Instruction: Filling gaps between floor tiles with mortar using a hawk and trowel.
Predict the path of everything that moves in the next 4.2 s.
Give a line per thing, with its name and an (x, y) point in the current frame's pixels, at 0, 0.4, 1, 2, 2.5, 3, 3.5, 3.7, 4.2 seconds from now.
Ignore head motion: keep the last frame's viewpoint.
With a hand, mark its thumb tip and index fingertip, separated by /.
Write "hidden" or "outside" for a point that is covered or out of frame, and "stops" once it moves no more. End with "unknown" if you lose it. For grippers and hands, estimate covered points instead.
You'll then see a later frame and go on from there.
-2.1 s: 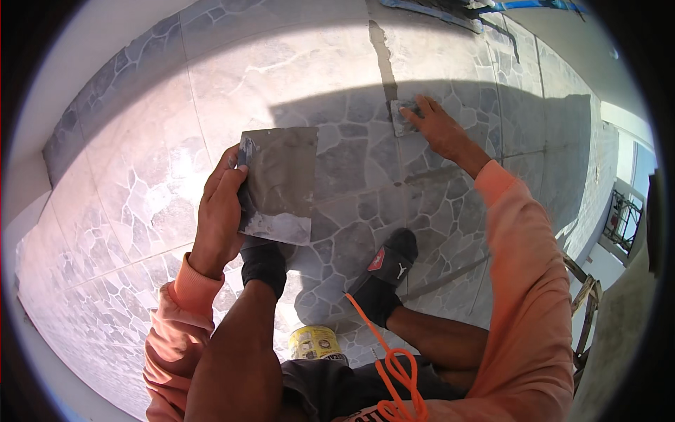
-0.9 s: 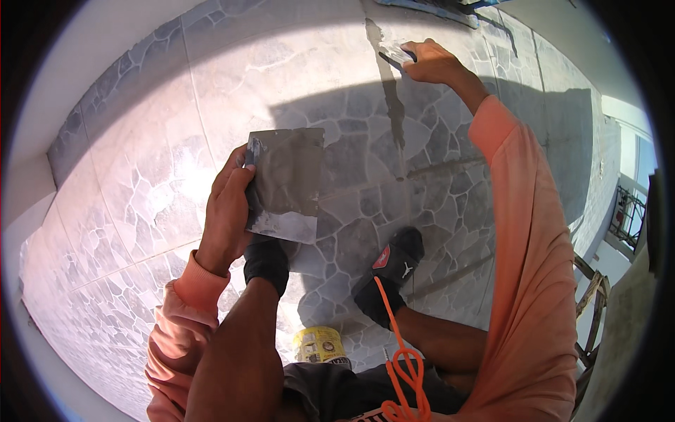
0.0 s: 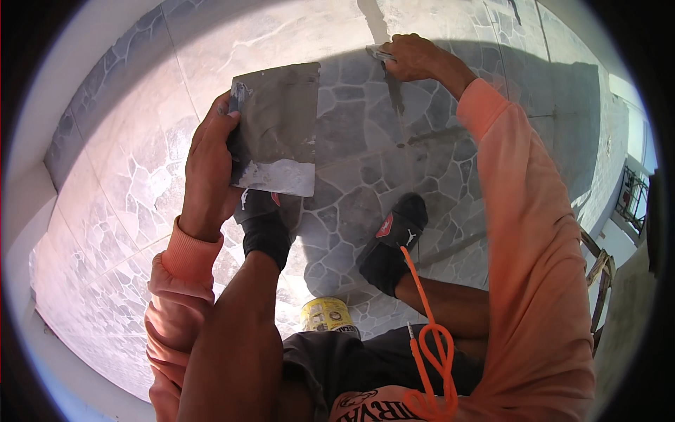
wide metal scraper (hawk) loaded with mortar: (274, 130) (295, 137) (295, 143) (288, 157) (291, 159) (297, 165) (290, 159) (282, 157) (279, 160)
small grey grout trowel: (382, 55) (410, 119) (488, 190) (421, 114) (417, 120) (420, 141) (396, 88) (395, 104) (414, 174)
left hand: (230, 115)/(250, 93) (251, 124)/(272, 99) (258, 135)/(277, 108) (255, 140)/(273, 119) (256, 142)/(272, 120) (261, 147)/(280, 123) (256, 144)/(276, 122) (246, 142)/(263, 119) (240, 147)/(261, 123)
right hand: (392, 62)/(388, 55) (422, 121)/(419, 117) (510, 179)/(483, 185) (448, 126)/(420, 107) (446, 133)/(418, 113) (440, 153)/(419, 135) (406, 104)/(402, 83) (401, 125)/(399, 104) (420, 182)/(424, 176)

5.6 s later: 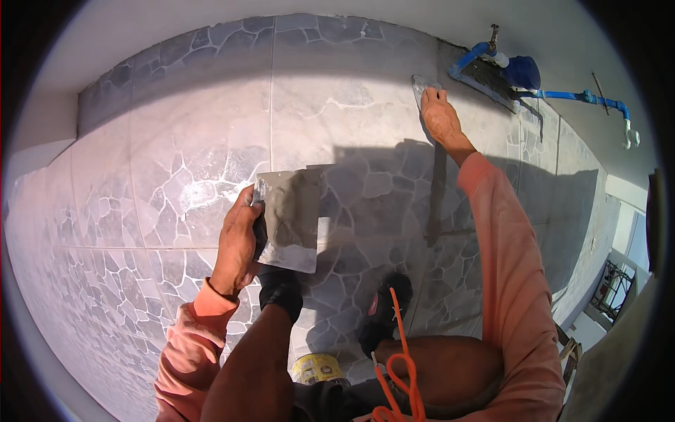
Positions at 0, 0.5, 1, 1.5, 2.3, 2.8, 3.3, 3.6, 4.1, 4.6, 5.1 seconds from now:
wide metal scraper (hawk) loaded with mortar: (287, 219) (286, 219) (297, 209) (305, 161) (306, 135) (309, 127) (277, 144) (272, 175) (261, 186) (264, 186) (261, 166)
small grey grout trowel: (424, 91) (420, 92) (399, 85) (394, 97) (405, 136) (354, 143) (400, 111) (393, 68) (379, 77) (357, 83) (332, 74)
left hand: (255, 208)/(268, 188) (253, 206)/(264, 185) (262, 198)/(273, 177) (269, 154)/(285, 142) (266, 130)/(283, 102) (277, 124)/(293, 100) (241, 136)/(257, 111) (237, 170)/(248, 144) (226, 178)/(236, 155) (228, 175)/(236, 151) (227, 164)/(239, 140)
right hand: (431, 109)/(427, 97) (433, 107)/(429, 97) (412, 98)/(408, 88) (404, 99)/(392, 93) (428, 164)/(404, 124) (406, 160)/(366, 143) (419, 123)/(408, 109) (410, 82)/(411, 73) (396, 93)/(394, 82) (371, 98)/(367, 89) (349, 94)/(343, 84)

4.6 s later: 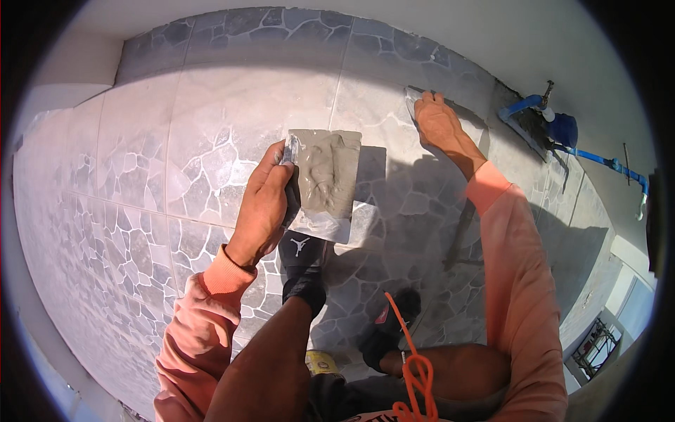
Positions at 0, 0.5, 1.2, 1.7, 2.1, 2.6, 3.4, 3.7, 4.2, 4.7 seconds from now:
wide metal scraper (hawk) loaded with mortar: (322, 184) (320, 163) (328, 140) (306, 147) (302, 162) (293, 164) (288, 170) (287, 167) (297, 161) (319, 158)
small grey grout trowel: (415, 101) (394, 87) (363, 144) (410, 85) (382, 82) (356, 72) (365, 60) (334, 78) (375, 88) (445, 110)
left hand: (289, 165)/(299, 142) (287, 153)/(302, 131) (303, 127)/(321, 114) (276, 136)/(291, 119) (271, 151)/(284, 130) (258, 157)/(271, 135) (257, 157)/(264, 140) (254, 156)/(261, 142) (261, 149)/(276, 134) (283, 144)/(296, 127)
right hand: (424, 120)/(422, 110) (406, 111)/(402, 100) (403, 155)/(372, 137) (428, 106)/(425, 95) (385, 113)/(382, 101) (363, 96)/(362, 83) (385, 68)/(381, 58) (355, 72)/(332, 68) (383, 91)/(378, 87) (468, 121)/(449, 109)

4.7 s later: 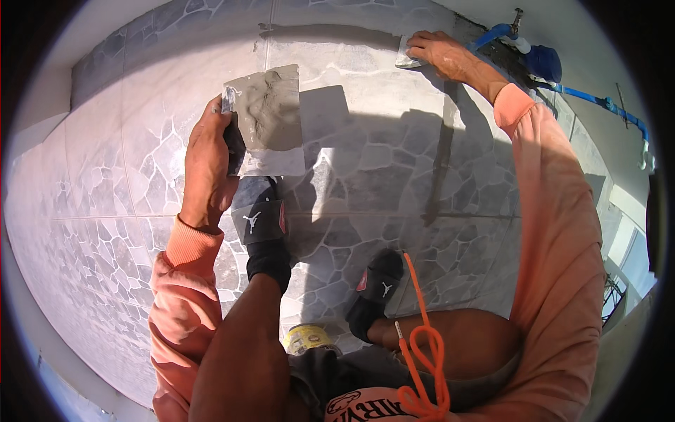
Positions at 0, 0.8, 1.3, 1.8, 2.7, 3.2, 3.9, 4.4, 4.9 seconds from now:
wide metal scraper (hawk) loaded with mortar: (266, 121) (285, 117) (342, 113) (354, 126) (339, 113) (324, 109) (319, 115) (336, 141) (335, 141)
small grey grout trowel: (408, 54) (457, 82) (416, 131) (407, 133) (390, 133) (434, 140) (415, 155) (422, 158) (424, 157)
left hand: (224, 116)/(239, 96) (247, 110)/(265, 93) (306, 105)/(329, 86) (316, 113)/(328, 80) (302, 115)/(320, 81) (276, 104)/(292, 68) (270, 106)/(286, 67) (296, 122)/(313, 93) (299, 126)/(315, 96)
right hand: (436, 62)/(412, 52) (469, 102)/(456, 78) (423, 164)/(422, 116) (413, 165)/(414, 125) (396, 176)/(401, 125) (444, 180)/(434, 137) (426, 177)/(417, 149) (451, 181)/(436, 148) (452, 184)/(437, 150)

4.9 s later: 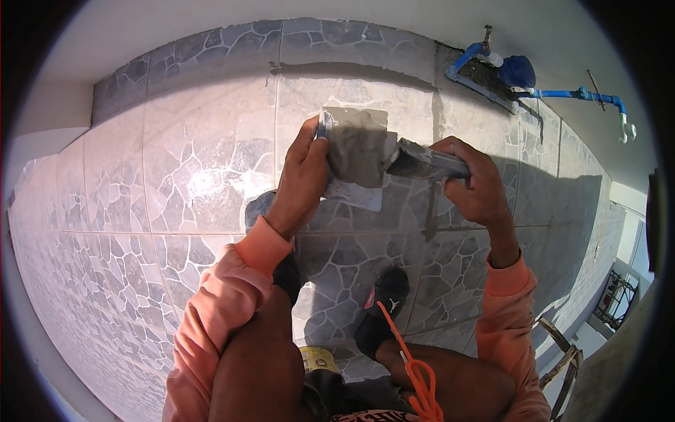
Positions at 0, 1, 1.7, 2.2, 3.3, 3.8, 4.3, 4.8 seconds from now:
wide metal scraper (hawk) loaded with mortar: (352, 156) (317, 175) (274, 171) (242, 170) (273, 133) (263, 128) (224, 153) (224, 146)
small grey grout trowel: (426, 162) (443, 103) (417, 90) (282, 83) (324, 136) (411, 95) (378, 77) (304, 69)
left hand: (323, 143)/(334, 119) (289, 162)/(302, 140) (241, 160)/(252, 138) (208, 166)/(215, 143) (246, 136)/(259, 115) (228, 126)/(242, 104) (196, 155)/(204, 134) (196, 152)/(205, 131)
right hand: (451, 183)/(436, 156) (445, 101)/(452, 100) (416, 83)/(426, 85) (269, 74)/(282, 73) (352, 167)/(324, 142) (414, 105)/(414, 92) (373, 85)/(380, 81) (315, 78)/(314, 69)

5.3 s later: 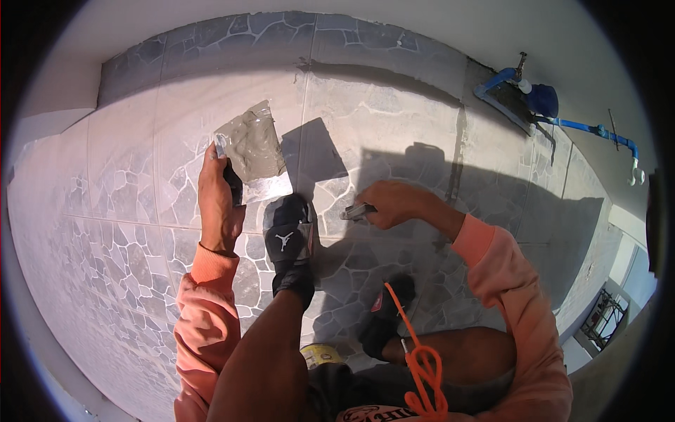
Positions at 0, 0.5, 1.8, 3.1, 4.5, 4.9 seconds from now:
wide metal scraper (hawk) loaded with mortar: (253, 155) (334, 164) (330, 184) (290, 174) outside (553, 406)
small grey grout trowel: (359, 211) (422, 182) (458, 110) (349, 123) (517, 410) outside
left hand: (222, 155)/(232, 137) (309, 158)/(324, 142) (300, 175)/(319, 150) (258, 175)/(270, 145) outside/(566, 419) outside/(566, 401)
right hand: (375, 211)/(367, 204) (431, 197)/(428, 175) (454, 109)/(461, 105) (357, 119)/(356, 113) outside/(523, 398) outside/(510, 418)

